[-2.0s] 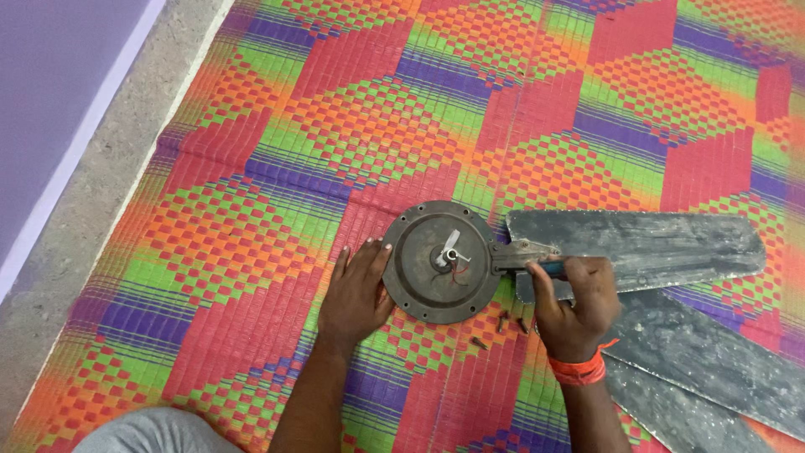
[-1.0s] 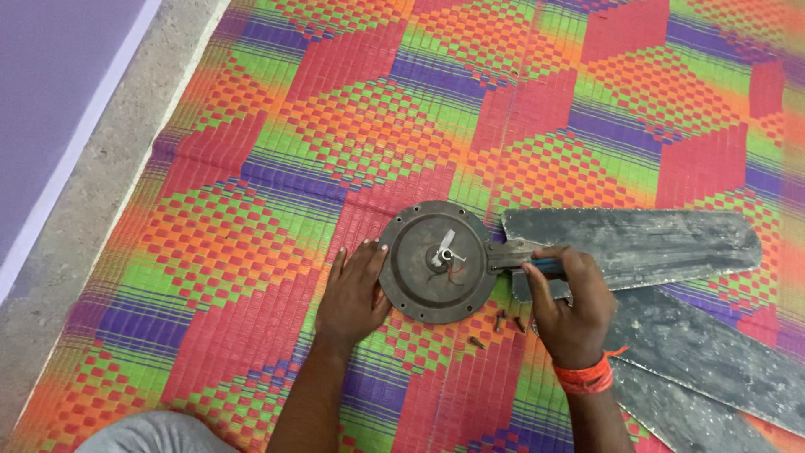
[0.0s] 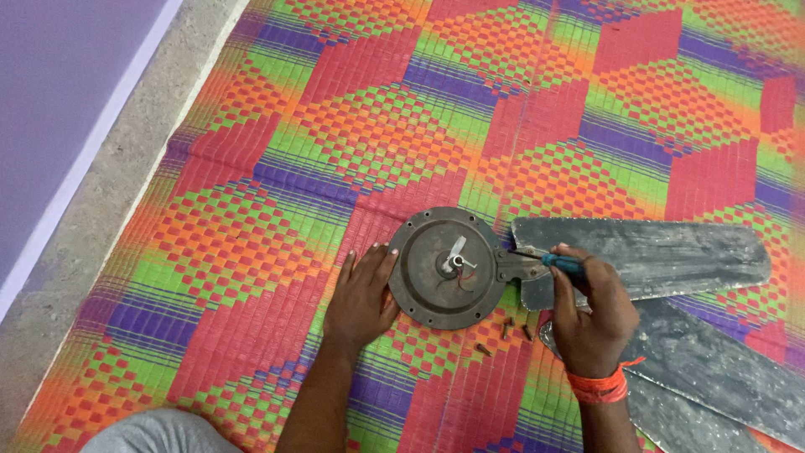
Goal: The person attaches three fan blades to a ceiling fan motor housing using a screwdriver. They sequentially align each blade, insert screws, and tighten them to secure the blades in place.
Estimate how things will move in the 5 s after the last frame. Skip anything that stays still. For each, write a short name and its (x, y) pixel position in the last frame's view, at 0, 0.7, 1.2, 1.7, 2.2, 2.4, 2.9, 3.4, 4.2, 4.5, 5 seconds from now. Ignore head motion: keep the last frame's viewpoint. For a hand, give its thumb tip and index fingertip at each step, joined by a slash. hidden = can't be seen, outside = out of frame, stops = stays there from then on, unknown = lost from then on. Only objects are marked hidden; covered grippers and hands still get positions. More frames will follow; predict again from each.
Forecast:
right hand: (556, 264)/(574, 253) (550, 272)/(554, 253) (552, 269)/(562, 254) (551, 263)/(566, 244) (541, 259)/(564, 245) (530, 260)/(562, 253) (550, 254)/(587, 230) (536, 258)/(551, 249) (536, 256)/(561, 258) (542, 259)/(578, 233) (541, 265)/(551, 236)

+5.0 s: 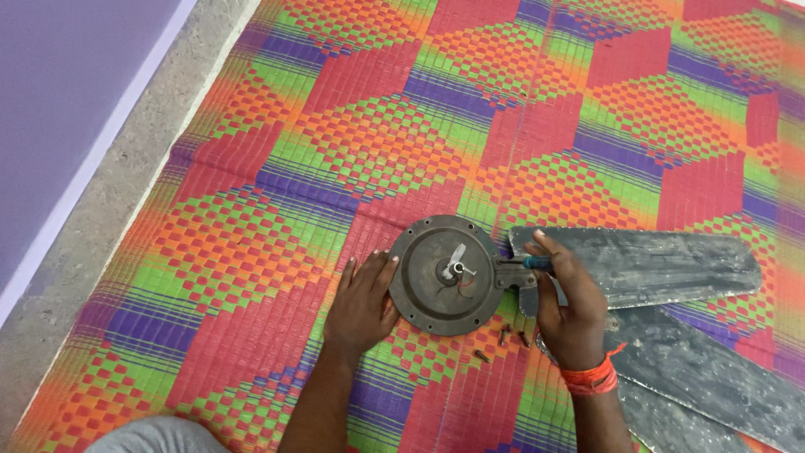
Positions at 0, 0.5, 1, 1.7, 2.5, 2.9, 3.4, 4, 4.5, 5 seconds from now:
blue-handled screwdriver: (531, 262) (536, 258) (540, 261) (543, 265) (550, 260) (546, 267) (533, 264) (537, 262) (549, 266) (553, 255)
right hand: (539, 270)/(548, 242) (543, 259)/(558, 248) (537, 259)/(556, 254) (539, 259)/(570, 250) (554, 264)/(585, 249) (541, 262)/(573, 252) (533, 266)/(553, 251) (532, 259)/(555, 253) (535, 254)/(574, 254) (556, 259)/(593, 225)

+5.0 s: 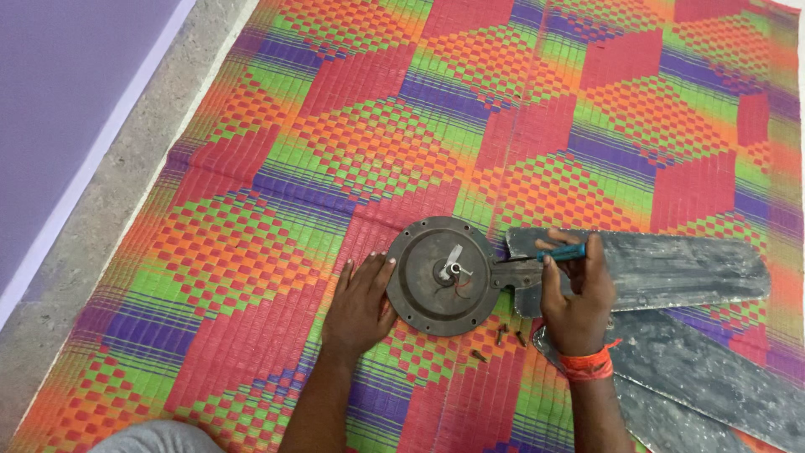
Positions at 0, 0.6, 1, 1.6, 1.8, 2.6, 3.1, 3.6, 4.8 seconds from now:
blue-handled screwdriver: (548, 255) (532, 260) (538, 260) (551, 272) (549, 272) (539, 268) (538, 271) (546, 275) (537, 278)
right hand: (551, 259)/(587, 226) (526, 259)/(556, 242) (537, 263)/(570, 240) (544, 273)/(581, 254) (541, 270)/(577, 250) (541, 276)/(574, 254) (544, 280)/(560, 265) (538, 270)/(569, 263) (544, 286)/(552, 257)

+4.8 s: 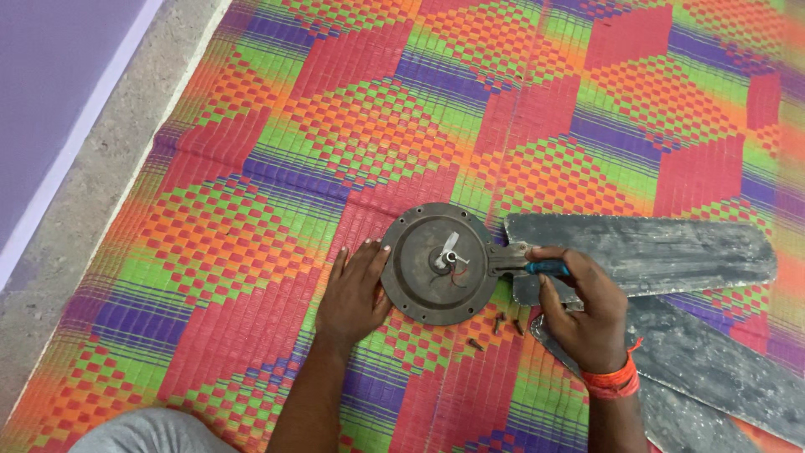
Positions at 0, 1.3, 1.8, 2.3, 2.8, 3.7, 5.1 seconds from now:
blue-handled screwdriver: (535, 268) (529, 264) (539, 263) (542, 268) (571, 258) (494, 346) (553, 329)
round fan motor housing: (439, 263) (440, 265) (441, 264) (443, 263) (439, 265) (444, 283) (434, 285)
dark grey fan blade: (642, 254) (642, 254) (642, 254) (642, 254) (644, 256) (638, 249) (550, 153)
small dark screw: (517, 327) (517, 327) (517, 327) (517, 327) (517, 327) hidden (531, 345)
left hand: (393, 289)/(385, 246) (392, 289)/(387, 247) (392, 289)/(387, 247) (393, 288)/(389, 246) (394, 293)/(384, 250) (390, 322)/(389, 279) (383, 350)/(353, 311)
right hand: (542, 275)/(551, 246) (530, 268)/(550, 249) (528, 265)/(565, 242) (526, 263)/(567, 257) (581, 277)/(597, 290) (485, 344)/(492, 338) (527, 336)/(545, 341)

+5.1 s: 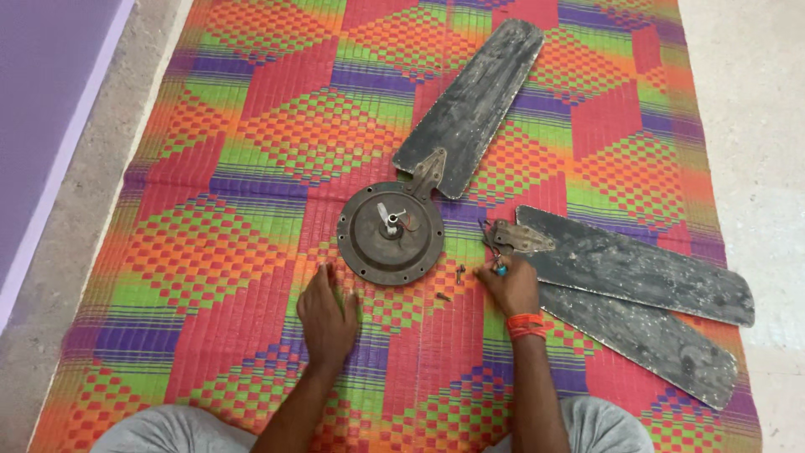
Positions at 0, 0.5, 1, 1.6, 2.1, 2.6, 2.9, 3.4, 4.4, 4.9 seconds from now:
blue-handled screwdriver: (498, 260) (516, 257) (512, 262) (501, 230) (483, 234) (474, 234) (470, 229) (471, 227) (518, 208) (499, 207)
round fan motor housing: (390, 234) (401, 231) (406, 229) stops
dark grey fan blade: (473, 109) (486, 107) (493, 107) (492, 93) (490, 88) stops
small dark screw: (477, 272) (492, 253) (472, 244) (460, 216) (455, 218) stops
left hand: (353, 295)/(322, 265) (385, 283)/(343, 215) (390, 274)/(343, 211) (382, 260)/(345, 207) (383, 259)/(351, 212) (381, 259)/(352, 212) (382, 261)/(353, 213) (385, 262)/(348, 206) (384, 259)/(341, 208) (383, 258)/(341, 208)
right hand: (477, 270)/(494, 272) (494, 256)/(502, 262) (484, 248)/(499, 265) (470, 224)/(487, 237) (463, 227)/(481, 239) (462, 232)/(478, 243) (463, 229)/(477, 234) (458, 226)/(472, 235) (521, 209)/(562, 183) (506, 211)/(527, 185)

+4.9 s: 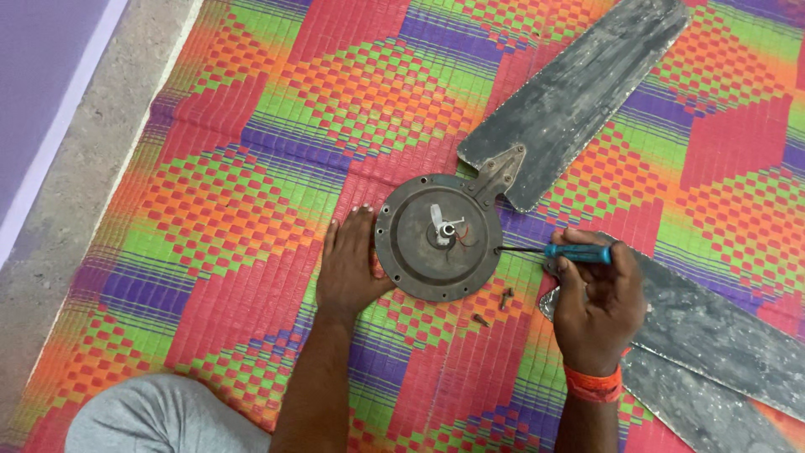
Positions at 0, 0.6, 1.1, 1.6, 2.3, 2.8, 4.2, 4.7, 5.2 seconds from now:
blue-handled screwdriver: (560, 252) (550, 251) (542, 252) (543, 248) (551, 249) (541, 253) (535, 252) (532, 249) (541, 247)
right hand: (567, 258)/(602, 234) (557, 259)/(581, 228) (548, 260)/(568, 231) (546, 255)/(573, 239) (557, 249)/(576, 242) (557, 256)/(571, 249) (537, 254)/(561, 243) (527, 255)/(571, 228) (538, 249)/(571, 228)

